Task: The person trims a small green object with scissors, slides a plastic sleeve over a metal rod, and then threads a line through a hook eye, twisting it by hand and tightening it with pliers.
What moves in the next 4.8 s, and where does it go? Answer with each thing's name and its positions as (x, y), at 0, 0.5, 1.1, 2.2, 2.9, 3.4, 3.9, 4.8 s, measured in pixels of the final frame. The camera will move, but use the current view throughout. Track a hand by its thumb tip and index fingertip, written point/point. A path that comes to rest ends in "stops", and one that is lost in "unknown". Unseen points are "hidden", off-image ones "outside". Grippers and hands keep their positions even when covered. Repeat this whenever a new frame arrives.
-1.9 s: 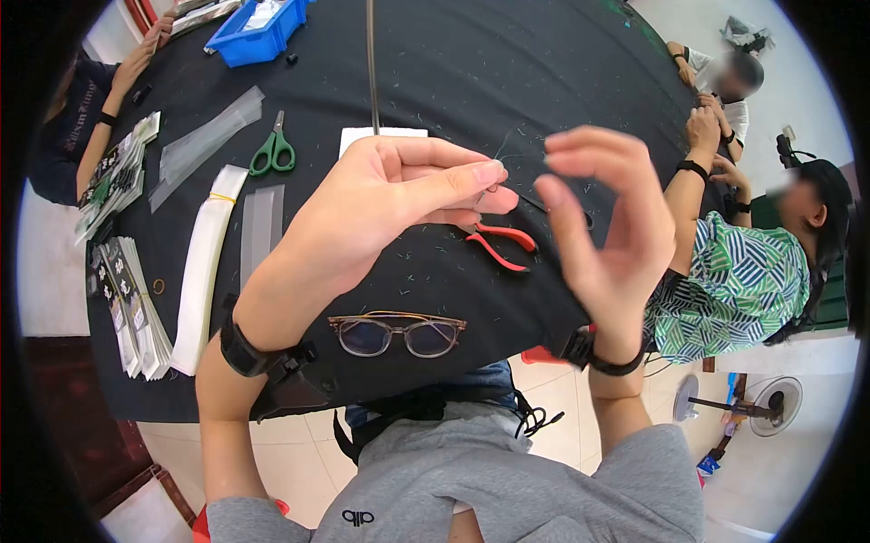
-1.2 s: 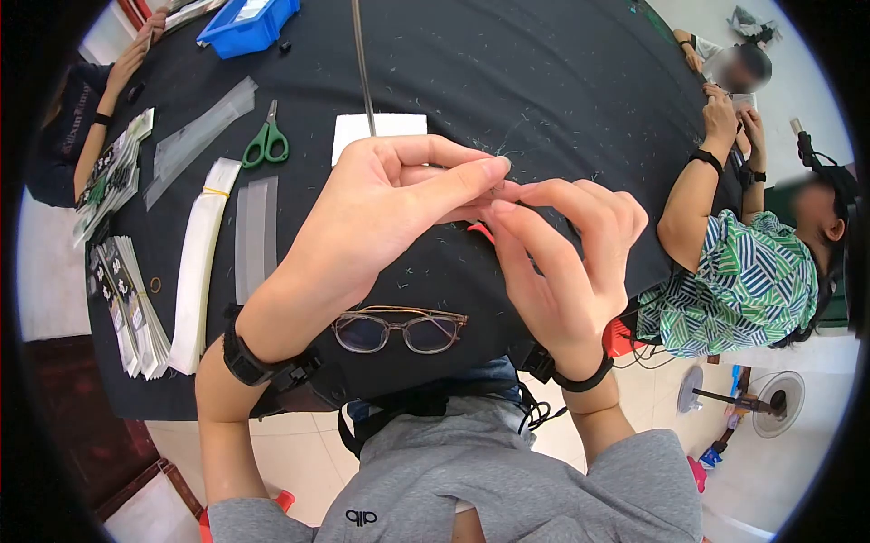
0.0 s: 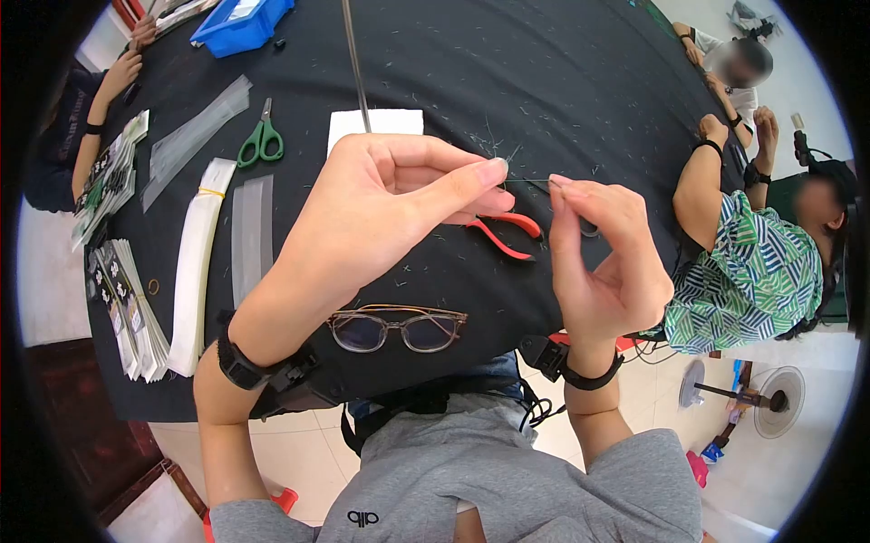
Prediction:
green fishing line with hooks: (514, 176) (519, 196) (520, 194) (519, 245) (512, 219) (539, 221) (525, 244) (533, 250)
left hand: (493, 170)/(498, 177) (503, 183)/(504, 193) (502, 189)/(509, 192) (483, 248)/(501, 211) (373, 193)/(385, 184) (391, 173)/(402, 153) (500, 253)/(513, 231) (514, 258)/(509, 258)
right hand: (554, 199)/(570, 190) (533, 222)/(551, 208) (518, 226)/(528, 215) (542, 257)/(551, 243) (560, 235)/(564, 225) (551, 237)/(560, 225) (532, 277)/(535, 253) (546, 287)/(550, 250)

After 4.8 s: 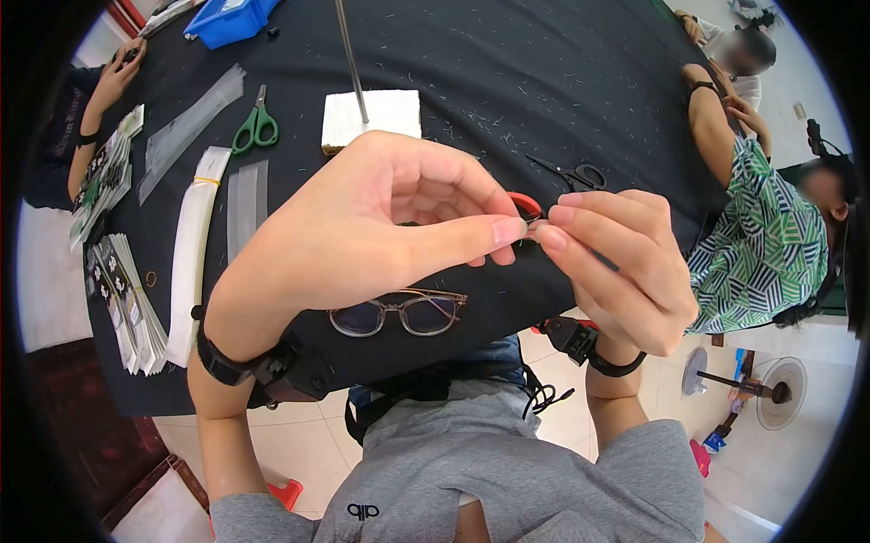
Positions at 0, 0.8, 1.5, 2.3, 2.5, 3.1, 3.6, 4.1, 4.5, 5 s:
green fishing line with hooks: (531, 228) (527, 203) (526, 286) (539, 224) (538, 226) (590, 196) (487, 191) (540, 251) (546, 246) (569, 189)
left hand: (510, 236)/(506, 237) (508, 201)/(506, 189) (279, 19)/outside (517, 222)/(511, 218) (516, 224)/(510, 223) (411, 340)/(399, 332) unknown
right hand: (546, 269)/(550, 227) (527, 222)/(537, 201) (566, 318)/(571, 307) (537, 246)/(545, 228) (544, 243)/(550, 222) (608, 199)/(626, 191) (501, 226)/(514, 223) (544, 261)/(556, 249) (563, 267)/(565, 251) (565, 215)/(596, 173)

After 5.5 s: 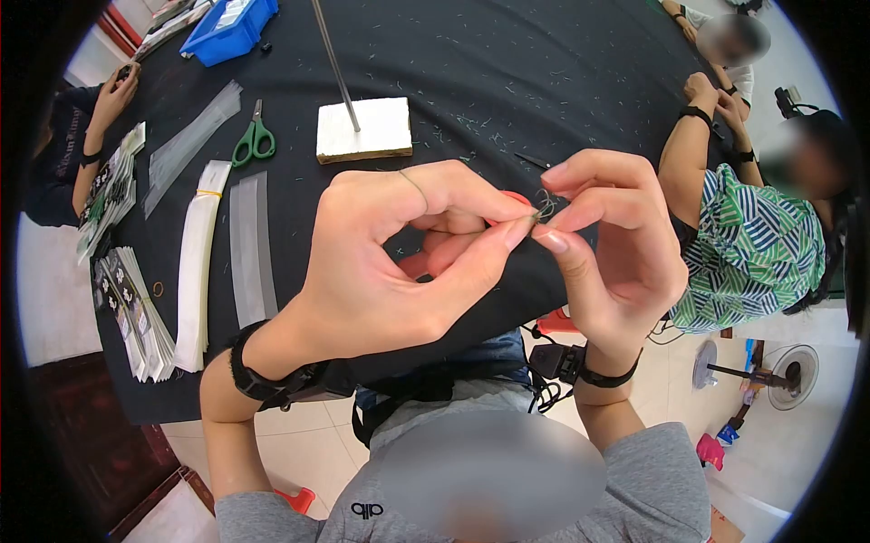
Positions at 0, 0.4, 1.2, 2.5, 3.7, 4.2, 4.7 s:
green fishing line with hooks: (541, 209) (539, 217) (459, 170) (387, 224) (383, 219) (388, 226) (388, 226)
red-handled pliers: (517, 198) (517, 198) (517, 198) (422, 236) (455, 231) (442, 238) (456, 235)
left hand: (501, 228)/(516, 217) (495, 236)/(512, 225) (443, 184)/(449, 178) (370, 232)/(381, 232) (371, 235)/(375, 229) (377, 242)/(383, 236) (377, 244)/(379, 239)
right hand: (531, 235)/(558, 216) (543, 242)/(563, 200) (502, 231)/(522, 213) (448, 276)/(455, 261) (459, 277)/(468, 263) (443, 282)/(450, 264) (449, 272)/(457, 260)

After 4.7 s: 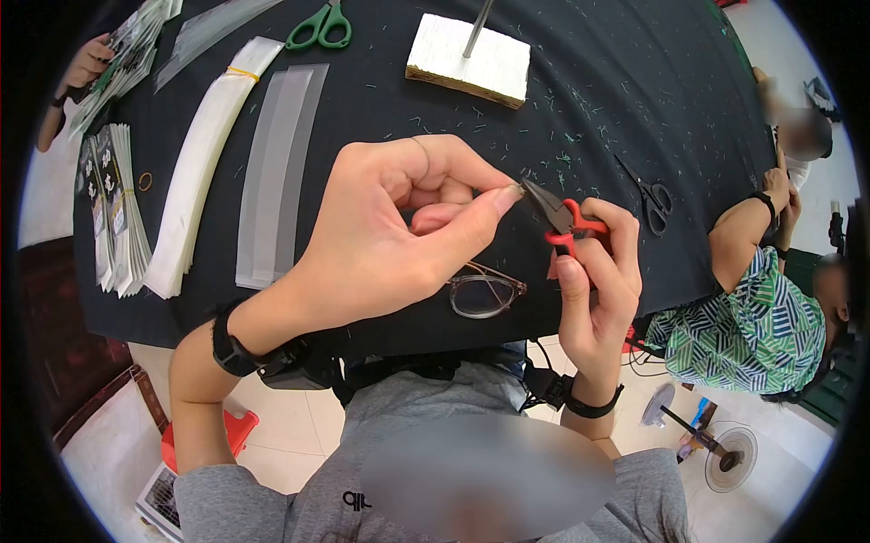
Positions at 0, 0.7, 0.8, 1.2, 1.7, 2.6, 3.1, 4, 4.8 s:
green fishing line with hooks: (521, 187) (521, 190) (524, 199) (523, 204) (526, 196) (537, 232) (531, 231) (536, 225) (530, 229)
red-handled pliers: (567, 223) (583, 208) (584, 208) (582, 200) stops
black scissors: (648, 198) (648, 198) (648, 198) (644, 189) (707, 220) (576, 229) (573, 232) (584, 233) (567, 233)
left hand: (498, 206)/(500, 200) (501, 198)/(503, 198) (505, 206)/(506, 205) (505, 207)/(510, 208) (509, 200)/(513, 202) (520, 244)/(521, 239) (515, 245)/(520, 233) stops
right hand: (546, 263)/(555, 251) (576, 235)/(594, 227) (572, 233)/(595, 222) (659, 217)/(667, 197) (699, 219)/(697, 204) (542, 270)/(593, 221) (547, 266)/(592, 228) (528, 288)/(591, 213) (527, 266)/(588, 234)

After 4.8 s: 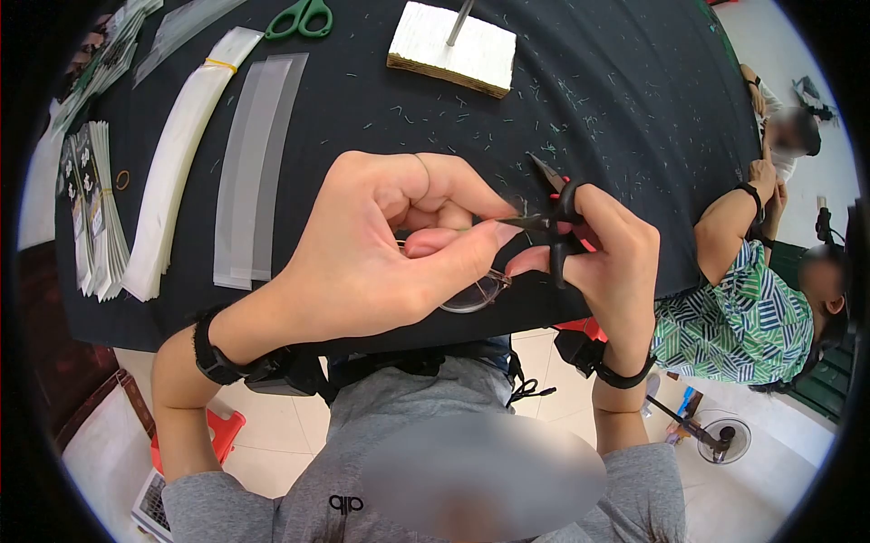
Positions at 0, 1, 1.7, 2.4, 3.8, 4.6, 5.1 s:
green fishing line with hooks: (515, 223) (514, 224) (522, 218) (518, 230) (509, 202) (493, 206) (517, 229)
black scissors: (552, 227) (547, 224) (596, 229) (553, 236) (578, 235) (666, 298) (609, 305)
left hand: (496, 236)/(504, 224) (501, 239)/(506, 227) (499, 233)/(502, 225) (495, 244)/(507, 233) (491, 205)/(497, 208) (477, 207)/(479, 205) (492, 226)/(494, 232)
right hand: (511, 260)/(575, 228) (498, 259)/(563, 218) (529, 256)/(597, 219) (514, 250)/(580, 237) (515, 240)/(581, 232) (625, 276)/(702, 240) (524, 257)/(546, 235)

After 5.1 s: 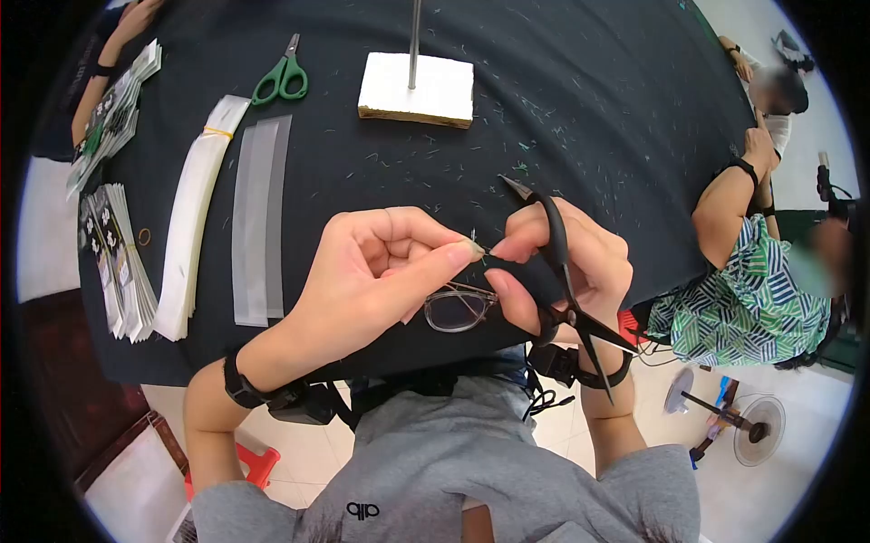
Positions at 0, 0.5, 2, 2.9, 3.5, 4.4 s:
green fishing line with hooks: (480, 250) (487, 263) (466, 238) (474, 240) (484, 258) (484, 274)
black scissors: (568, 307) (575, 294) (535, 251) (598, 196) (614, 183) (618, 180)
left hand: (455, 251)/(461, 255) (470, 272)/(472, 274) (453, 249)/(465, 244) (456, 249)/(465, 247) (459, 263)/(468, 264) (473, 282)/(469, 284)
right hand: (492, 273)/(506, 251) (500, 268)/(508, 253) (529, 275)/(548, 256) (567, 219)/(600, 202) (610, 197)/(621, 175) (492, 278)/(499, 265)

